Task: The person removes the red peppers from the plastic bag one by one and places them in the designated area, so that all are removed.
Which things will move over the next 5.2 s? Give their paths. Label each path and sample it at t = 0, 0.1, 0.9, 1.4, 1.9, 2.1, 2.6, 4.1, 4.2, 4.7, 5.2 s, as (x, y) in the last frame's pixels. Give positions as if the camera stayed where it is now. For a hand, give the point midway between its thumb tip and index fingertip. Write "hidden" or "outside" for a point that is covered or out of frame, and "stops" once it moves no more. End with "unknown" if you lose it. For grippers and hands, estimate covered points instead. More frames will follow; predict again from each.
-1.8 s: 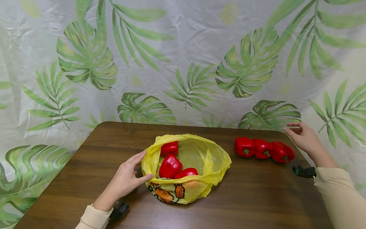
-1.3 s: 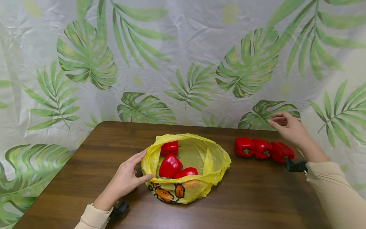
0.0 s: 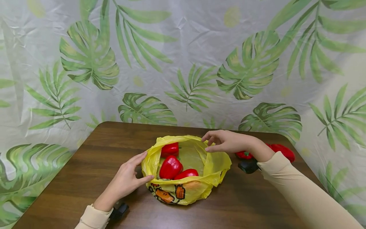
red bell pepper: (188, 175) (188, 175) (188, 175) (186, 176) (186, 176) (186, 176) (186, 175) (192, 166) (192, 165) (192, 157) (199, 152)
right hand: (205, 146) (202, 149) (189, 165) (188, 170) (188, 173) (188, 173) (188, 173) (195, 159) (195, 158) (198, 152) (206, 147)

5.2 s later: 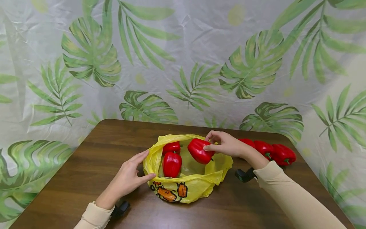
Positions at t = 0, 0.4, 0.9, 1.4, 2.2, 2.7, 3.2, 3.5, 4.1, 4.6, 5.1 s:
red bell pepper: (201, 151) (210, 152) (228, 151) (243, 152) (252, 161) (254, 169) stops
right hand: (207, 146) (216, 147) (233, 146) (248, 149) (258, 158) (261, 164) stops

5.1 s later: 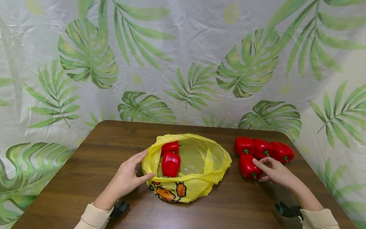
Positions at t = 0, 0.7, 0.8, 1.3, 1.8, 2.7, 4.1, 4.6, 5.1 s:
right hand: (258, 161) (258, 161) (259, 160) (259, 156) (252, 145) (213, 140) (177, 153) (172, 156) (172, 158)

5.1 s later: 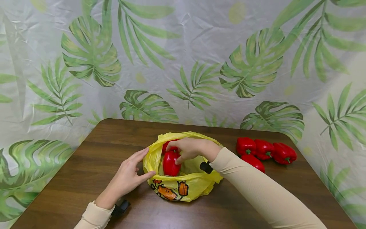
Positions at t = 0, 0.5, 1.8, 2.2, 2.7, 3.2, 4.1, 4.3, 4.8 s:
red bell pepper: (172, 163) (173, 164) (176, 166) (179, 165) (180, 164) (183, 164) (196, 156) (201, 154) (214, 153)
right hand: (174, 157) (177, 157) (181, 161) (181, 161) (182, 161) (184, 161) (198, 150) (203, 148) (218, 147)

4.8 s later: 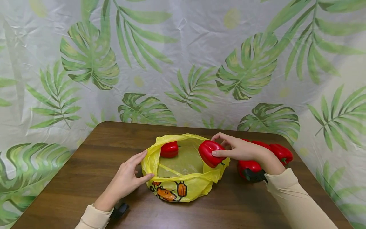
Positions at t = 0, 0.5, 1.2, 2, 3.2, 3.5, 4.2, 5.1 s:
red bell pepper: (212, 154) (229, 156) (253, 160) (269, 164) (276, 171) (275, 173) (272, 171) (270, 170)
right hand: (215, 148) (233, 150) (257, 153) (274, 159) (280, 166) (278, 167) (275, 164) (274, 163)

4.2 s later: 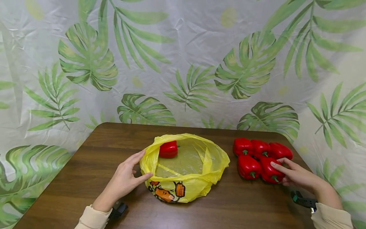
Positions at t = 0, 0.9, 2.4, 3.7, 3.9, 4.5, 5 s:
right hand: (275, 163) (274, 162) (251, 143) (198, 143) (193, 145) (177, 149) (171, 149)

